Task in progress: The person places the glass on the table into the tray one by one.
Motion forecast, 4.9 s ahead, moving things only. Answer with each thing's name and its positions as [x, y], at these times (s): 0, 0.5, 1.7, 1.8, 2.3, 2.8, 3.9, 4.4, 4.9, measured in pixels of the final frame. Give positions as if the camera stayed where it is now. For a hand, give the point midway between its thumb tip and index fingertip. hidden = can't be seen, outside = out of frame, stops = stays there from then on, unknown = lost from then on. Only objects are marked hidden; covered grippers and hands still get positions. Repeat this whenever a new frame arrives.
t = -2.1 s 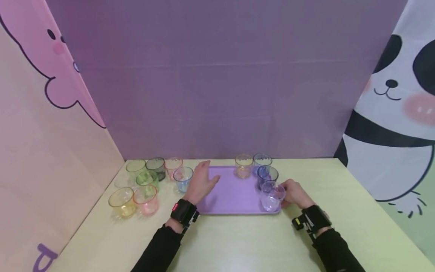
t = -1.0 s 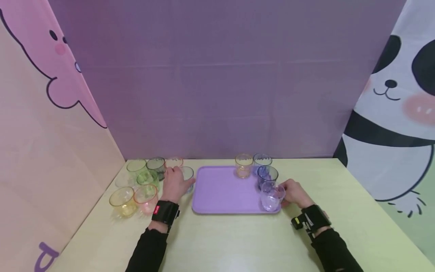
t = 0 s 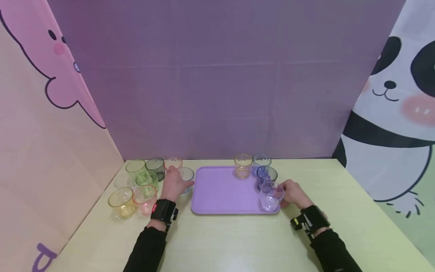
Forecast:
light blue glass: [186, 178] [186, 176] [215, 177] [219, 176] [232, 175] [241, 177] [247, 179] stops
left hand: [186, 176] [186, 170] [221, 171] [225, 170] [238, 169] [245, 173] [247, 176] [246, 177] [233, 175]

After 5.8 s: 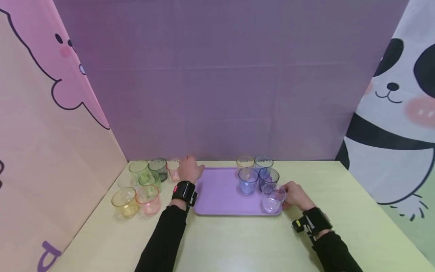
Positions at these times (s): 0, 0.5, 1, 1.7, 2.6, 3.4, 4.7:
pink glass: [174, 169] hidden hidden [188, 166] [196, 166] [208, 170] [231, 182]
left hand: [200, 163] [184, 161] [180, 160] [187, 164] [198, 162] [214, 165] [236, 182]

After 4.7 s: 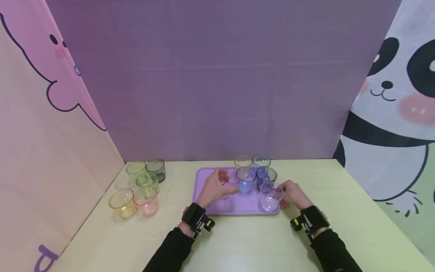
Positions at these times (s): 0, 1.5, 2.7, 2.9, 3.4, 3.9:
pink glass: [229, 182] [248, 198] stops
left hand: [234, 181] [249, 195] [248, 193] [243, 188] [213, 179] [177, 181]

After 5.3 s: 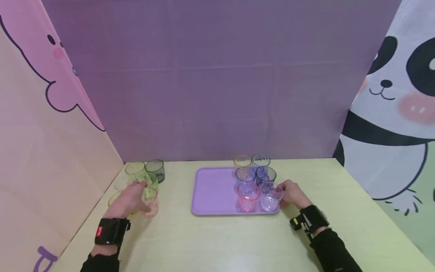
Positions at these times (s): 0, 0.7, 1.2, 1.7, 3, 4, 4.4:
pink glass: [149, 202] [166, 200] [172, 194] [181, 183] [216, 162] [222, 166] [223, 166]
left hand: [151, 197] [167, 198] [177, 192] [187, 180] [221, 157] [225, 162] [225, 163]

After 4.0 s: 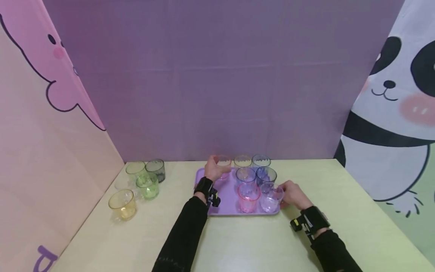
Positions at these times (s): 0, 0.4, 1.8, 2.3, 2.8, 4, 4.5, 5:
left hand: [225, 163] [225, 164] [213, 159] [198, 162] [176, 168] [128, 193] [125, 203] [126, 196]

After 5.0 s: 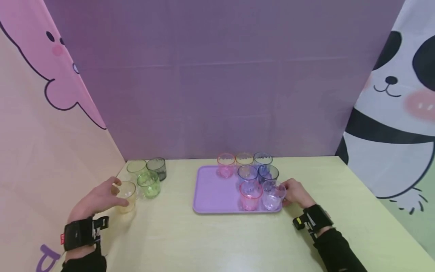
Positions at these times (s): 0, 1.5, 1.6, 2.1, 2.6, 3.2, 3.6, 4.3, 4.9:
yellow glass: [125, 196] [170, 173] [172, 173] [186, 172] [199, 172] [211, 177] [220, 179] [224, 179] [228, 179]
left hand: [128, 194] [177, 168] [180, 167] [193, 167] [204, 166] [217, 170] [224, 174] [227, 174] [228, 176]

